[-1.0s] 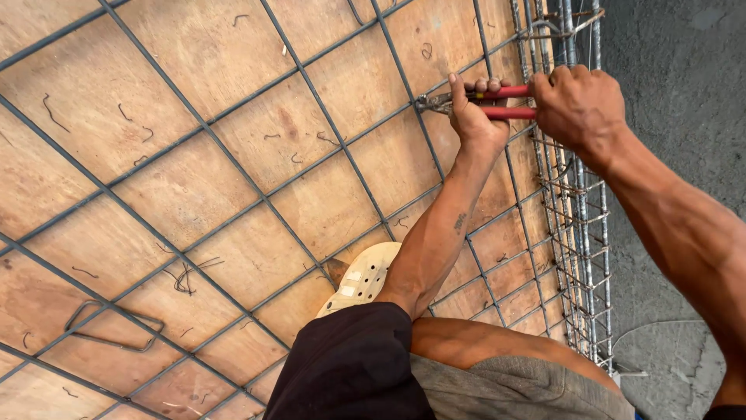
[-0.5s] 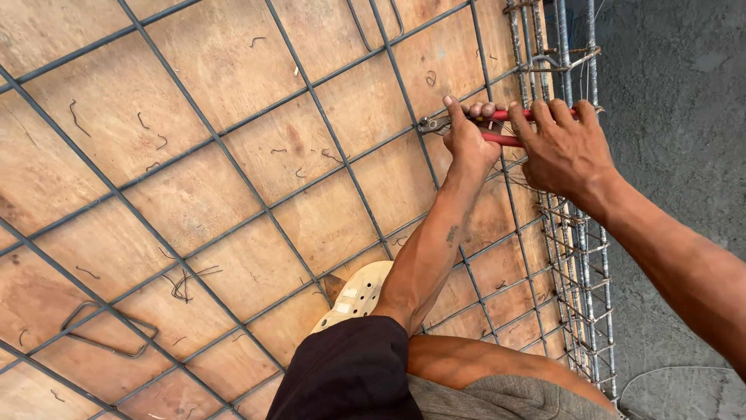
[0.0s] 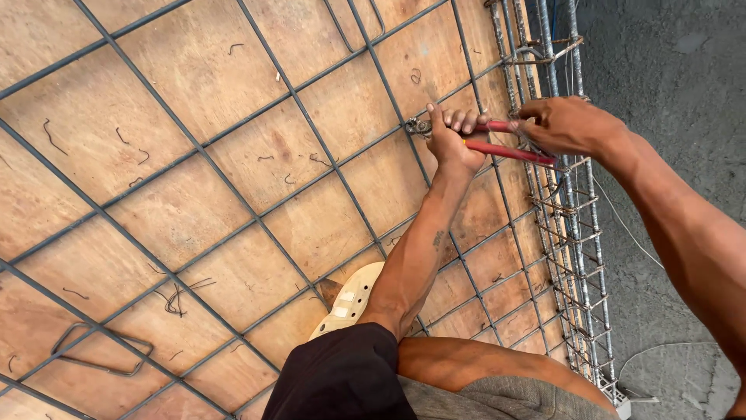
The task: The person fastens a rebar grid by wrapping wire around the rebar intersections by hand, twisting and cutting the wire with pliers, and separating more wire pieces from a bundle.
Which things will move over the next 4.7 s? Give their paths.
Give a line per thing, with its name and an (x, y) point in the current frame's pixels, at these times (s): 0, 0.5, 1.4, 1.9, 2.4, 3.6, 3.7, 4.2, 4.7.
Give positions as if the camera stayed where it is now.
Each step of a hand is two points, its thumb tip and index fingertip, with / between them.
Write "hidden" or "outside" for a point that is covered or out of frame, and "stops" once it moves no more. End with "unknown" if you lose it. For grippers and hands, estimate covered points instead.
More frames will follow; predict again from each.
red-handled pliers: (472, 135) (466, 129) (494, 228) (530, 272) (547, 255) (544, 295) (537, 300) hidden hidden
bundle of thin tie wire: hidden hidden (506, 308) (526, 344) (530, 324) (519, 170) (546, 160) (582, 232) (499, 226)
left hand: (428, 101)/(449, 117) (430, 104)/(448, 117) (480, 187)/(493, 194) (540, 251)/(533, 249) (558, 243)/(569, 228) (515, 117)/(502, 125) (572, 102)/(549, 105) (696, 86)/(635, 109) (482, 140)/(461, 146)
right hand: (515, 123)/(527, 131) (499, 147)/(506, 131) (491, 267)/(498, 264) (523, 275)/(527, 268) (542, 257)/(522, 272) (542, 290)/(539, 294) (537, 293)/(538, 293) (631, 188)/(628, 140) (512, 191)/(500, 173)

